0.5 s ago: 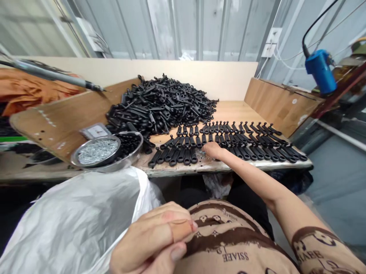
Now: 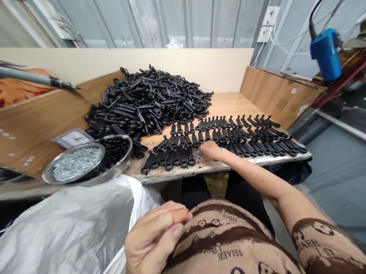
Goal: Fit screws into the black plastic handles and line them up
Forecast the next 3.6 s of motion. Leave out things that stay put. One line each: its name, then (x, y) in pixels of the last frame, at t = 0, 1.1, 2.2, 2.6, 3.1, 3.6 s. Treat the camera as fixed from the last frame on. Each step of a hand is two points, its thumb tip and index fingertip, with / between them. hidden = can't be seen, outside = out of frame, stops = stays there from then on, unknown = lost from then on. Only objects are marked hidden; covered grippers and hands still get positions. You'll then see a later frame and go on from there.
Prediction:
left hand: (182, 221)/(191, 215) (198, 159)/(191, 150) (197, 158)/(192, 151) (195, 161)/(194, 152) (206, 170)/(212, 165) (191, 162)/(196, 156)
right hand: (204, 151)/(202, 152) (231, 152)/(227, 152) (237, 155)/(232, 156) (235, 150)/(231, 149) (213, 148)/(212, 151) (207, 149)/(206, 153)

